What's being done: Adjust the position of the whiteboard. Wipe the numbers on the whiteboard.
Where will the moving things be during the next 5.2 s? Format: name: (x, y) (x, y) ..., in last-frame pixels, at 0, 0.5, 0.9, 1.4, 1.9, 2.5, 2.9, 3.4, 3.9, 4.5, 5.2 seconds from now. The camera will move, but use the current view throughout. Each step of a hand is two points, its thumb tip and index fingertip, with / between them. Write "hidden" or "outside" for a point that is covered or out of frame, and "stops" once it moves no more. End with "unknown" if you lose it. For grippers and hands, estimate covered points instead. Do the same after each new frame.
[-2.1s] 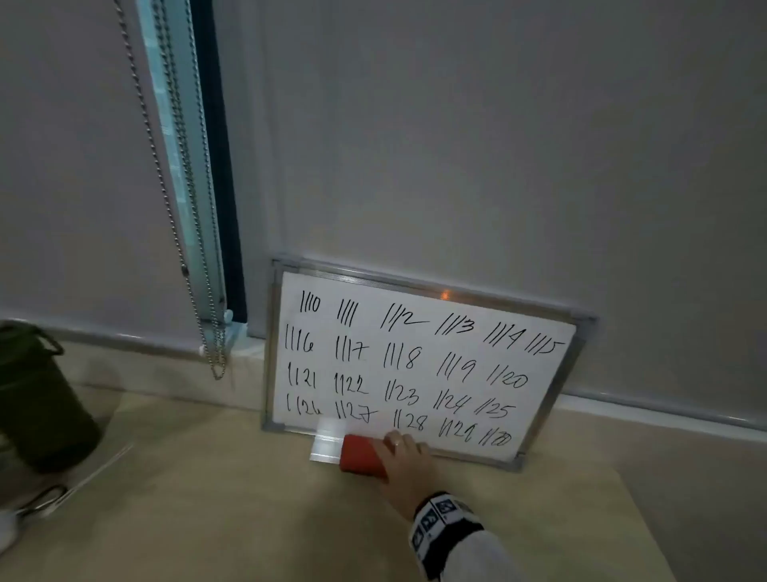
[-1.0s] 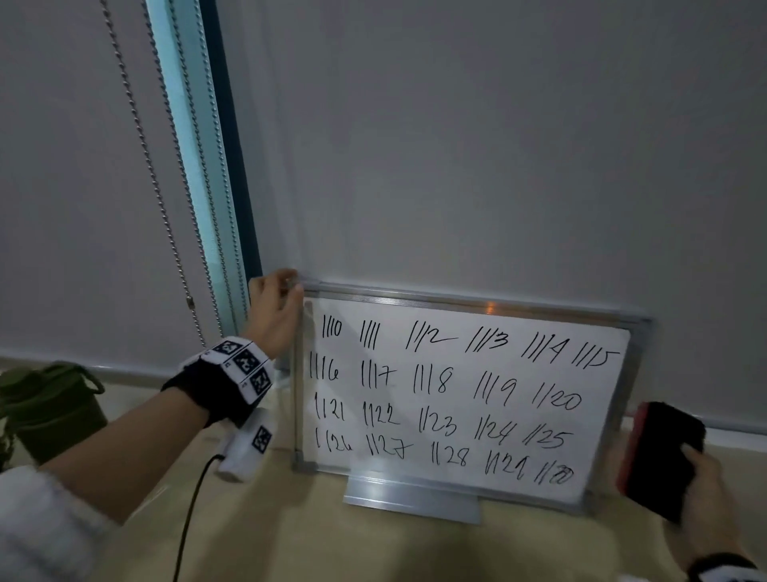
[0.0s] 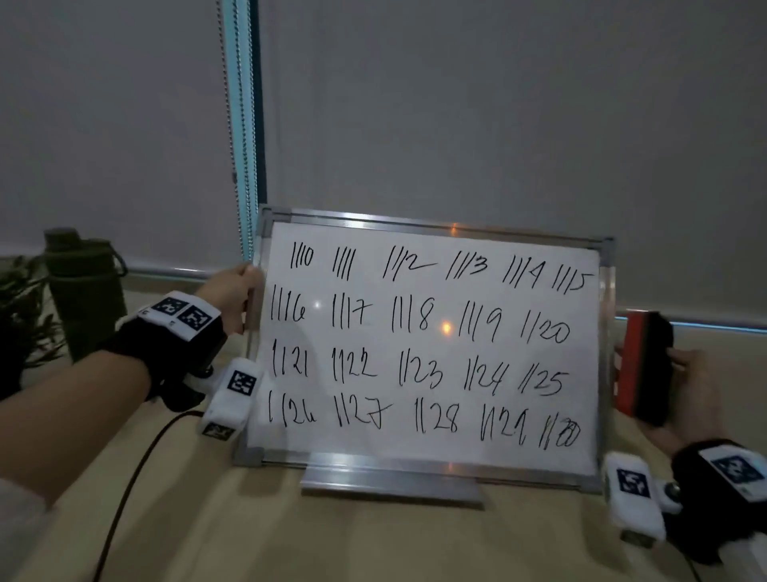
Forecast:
red and black whiteboard eraser: (645, 366) (680, 394) (648, 342) (424, 442) (439, 372) (521, 300) (519, 282) (456, 343) (460, 383) (541, 307) (497, 409)
left hand: (258, 274)/(267, 283) (298, 166)/(284, 207) (409, 198)/(398, 230) (411, 195)/(399, 221) (407, 192)/(398, 217) (405, 191)/(394, 225) (402, 193)/(395, 225) (402, 190)/(394, 227) (411, 184)/(395, 225) (404, 188)/(393, 227) (401, 190)/(392, 226)
right hand: (682, 363)/(627, 338) (712, 362)/(670, 348) (599, 344)/(668, 334) (421, 469)/(399, 415) (430, 392)/(427, 345) (491, 313)/(522, 259) (480, 298)/(519, 242) (430, 364)/(454, 304) (436, 407)/(457, 345) (499, 326)/(545, 260) (470, 448)/(486, 375)

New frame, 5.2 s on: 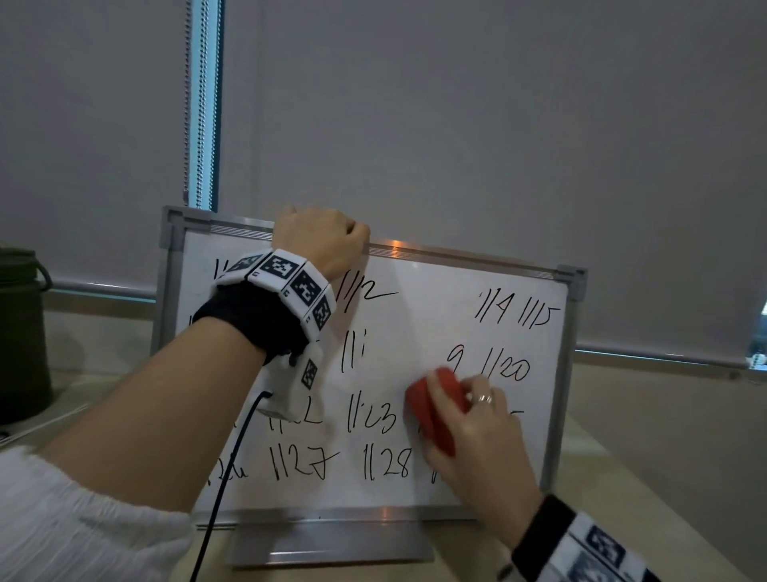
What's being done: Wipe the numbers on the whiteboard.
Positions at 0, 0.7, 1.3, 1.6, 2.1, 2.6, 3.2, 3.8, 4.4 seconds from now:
red and black whiteboard eraser: (437, 409) (494, 321) (486, 329) (511, 321) (526, 318) (515, 330) (501, 366) (547, 329) (474, 373)
right hand: (414, 447)/(428, 379) (464, 317)/(505, 269) (460, 327)/(507, 283) (479, 317)/(524, 273) (497, 306)/(545, 268) (486, 323)/(534, 282) (474, 359)/(512, 310) (523, 314)/(571, 282) (446, 361)/(493, 316)

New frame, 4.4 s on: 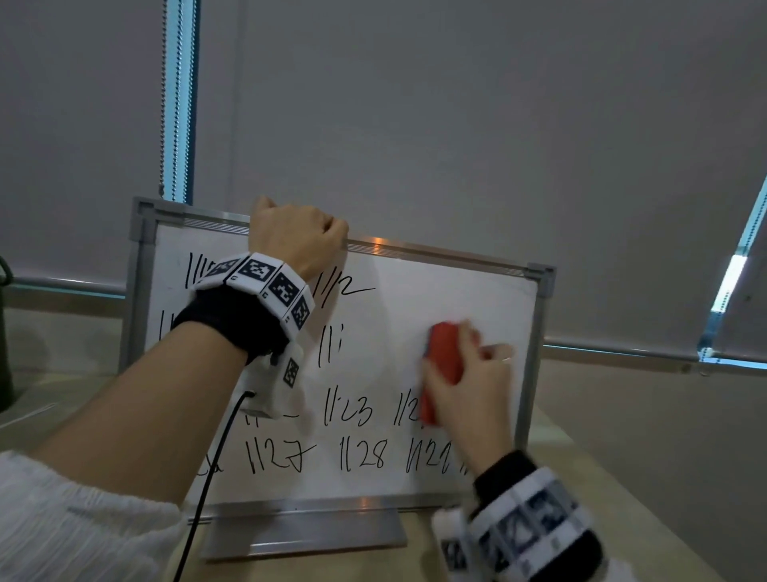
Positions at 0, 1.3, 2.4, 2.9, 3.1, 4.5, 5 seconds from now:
red and black whiteboard eraser: (447, 365) (487, 326) (507, 328) (484, 325) (465, 371) (332, 364) (320, 326)
small metal-framed whiteboard: (337, 359) (340, 358) (346, 360) (341, 361) (349, 362) (360, 370) (361, 368)
left hand: (333, 211)/(323, 246) (336, 211)/(327, 246) (337, 212)/(324, 250) (338, 210)/(328, 245) (343, 213)/(329, 247) (294, 203)/(300, 233) (293, 203)/(300, 231)
right hand: (421, 354)/(466, 311) (457, 330)/(513, 291) (484, 343)/(527, 297) (488, 356)/(489, 295) (465, 407)/(465, 339) (344, 378)/(316, 329) (336, 335)/(309, 287)

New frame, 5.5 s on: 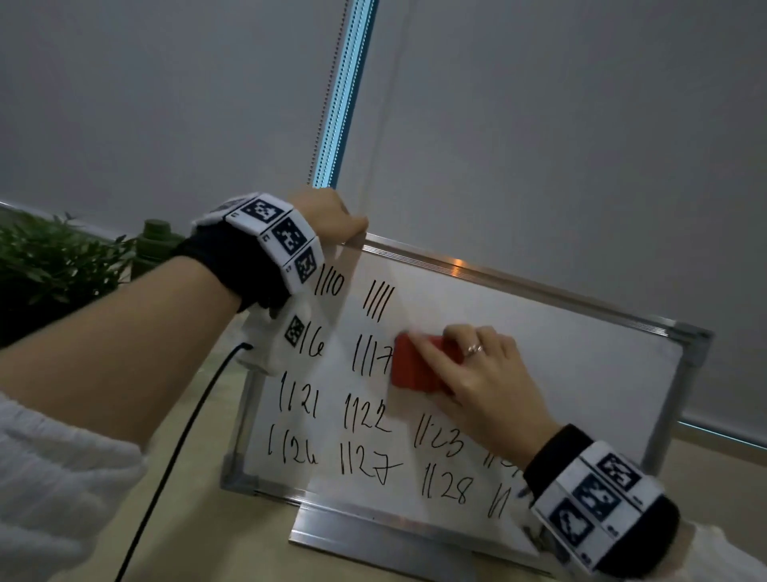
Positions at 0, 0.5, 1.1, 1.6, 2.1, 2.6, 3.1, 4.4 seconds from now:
red and black whiteboard eraser: (427, 364) (427, 307) (409, 339) (367, 383) (356, 368) (336, 327) (344, 276) (310, 332)
left hand: (362, 223)/(340, 248) (352, 215)/(339, 247) (348, 210)/(346, 236) (345, 210)/(341, 238) (344, 215)/(336, 251) (350, 211)/(346, 241) (354, 207)/(350, 237) (358, 188)/(350, 230)
right hand: (430, 389)/(423, 327) (423, 335)/(426, 272) (407, 362)/(409, 301) (373, 411)/(358, 348) (365, 391)/(346, 334) (341, 352)/(332, 288) (344, 302)/(349, 240) (322, 364)/(310, 310)

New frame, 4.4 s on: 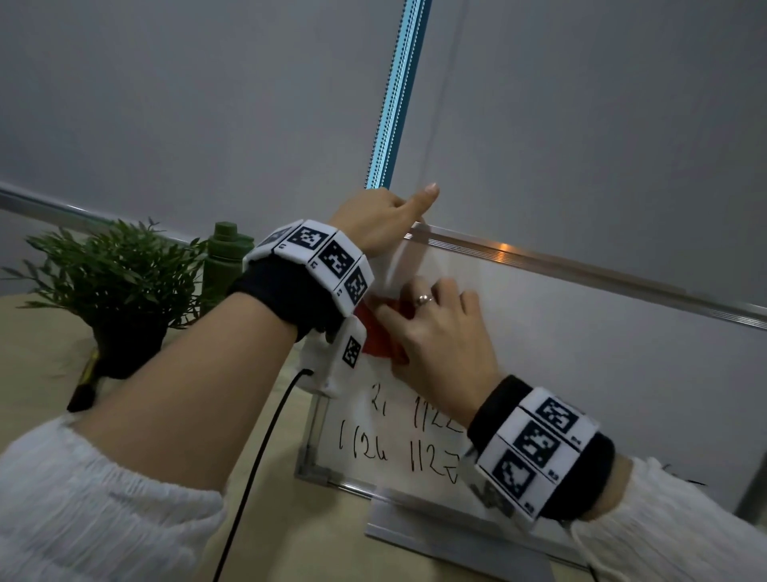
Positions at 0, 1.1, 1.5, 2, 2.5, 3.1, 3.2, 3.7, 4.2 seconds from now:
red and black whiteboard eraser: (385, 330) (426, 437) (436, 390) (462, 354) (473, 410) (394, 403) (414, 350) (405, 351) (425, 347)
left hand: (434, 182)/(419, 226) (435, 192)/(415, 230) (441, 197)/(407, 233) (443, 199)/(414, 236) (444, 203)/(405, 239) (443, 202)/(405, 239) (442, 201)/(407, 242) (443, 200)/(421, 236) (443, 197)/(424, 230)
right hand: (397, 362)/(385, 308) (452, 461)/(410, 406) (452, 416)/(434, 355) (471, 369)/(448, 334) (487, 431)/(446, 431) (421, 457)/(367, 424) (427, 380)/(383, 350) (412, 395)/(373, 364) (442, 383)/(393, 361)

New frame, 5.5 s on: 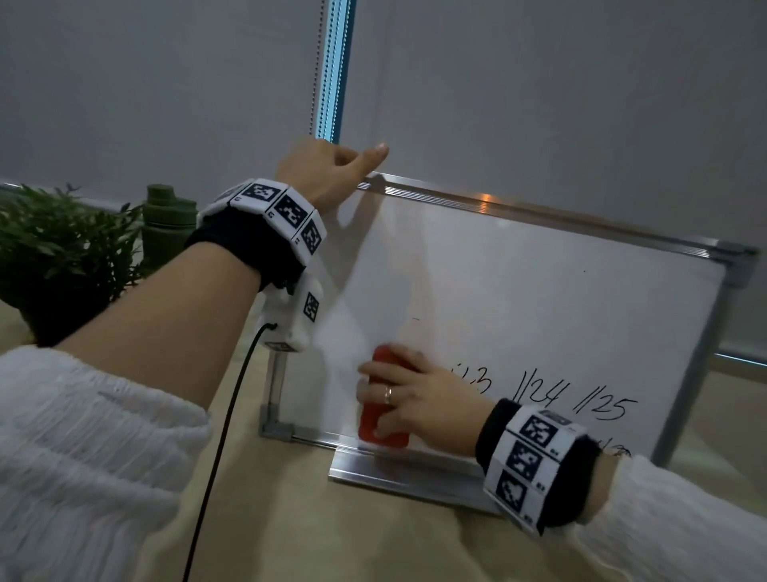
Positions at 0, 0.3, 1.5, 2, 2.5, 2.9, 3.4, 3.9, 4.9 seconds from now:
red and black whiteboard eraser: (386, 396) (442, 292) (437, 396) (450, 392) (430, 438) (450, 386) (455, 310) (506, 289) (583, 315)
small metal-framed whiteboard: (493, 340) (491, 335) (481, 335) (480, 335) (480, 331) (478, 328) (480, 331) (476, 341) (457, 339)
left hand: (382, 136)/(368, 167) (380, 134)/(366, 168) (379, 135)/(359, 172) (381, 138)/(359, 183) (387, 134)/(364, 168) (385, 138)/(359, 180) (384, 138)/(363, 179) (395, 153)/(365, 196) (546, 190)/(522, 207)
right hand: (401, 424)/(390, 434) (455, 310)/(421, 298) (459, 412)/(425, 385) (465, 422)/(449, 360) (460, 456)/(431, 415) (466, 440)/(470, 374) (464, 348)/(473, 293) (498, 315)/(532, 263) (562, 324)/(615, 299)

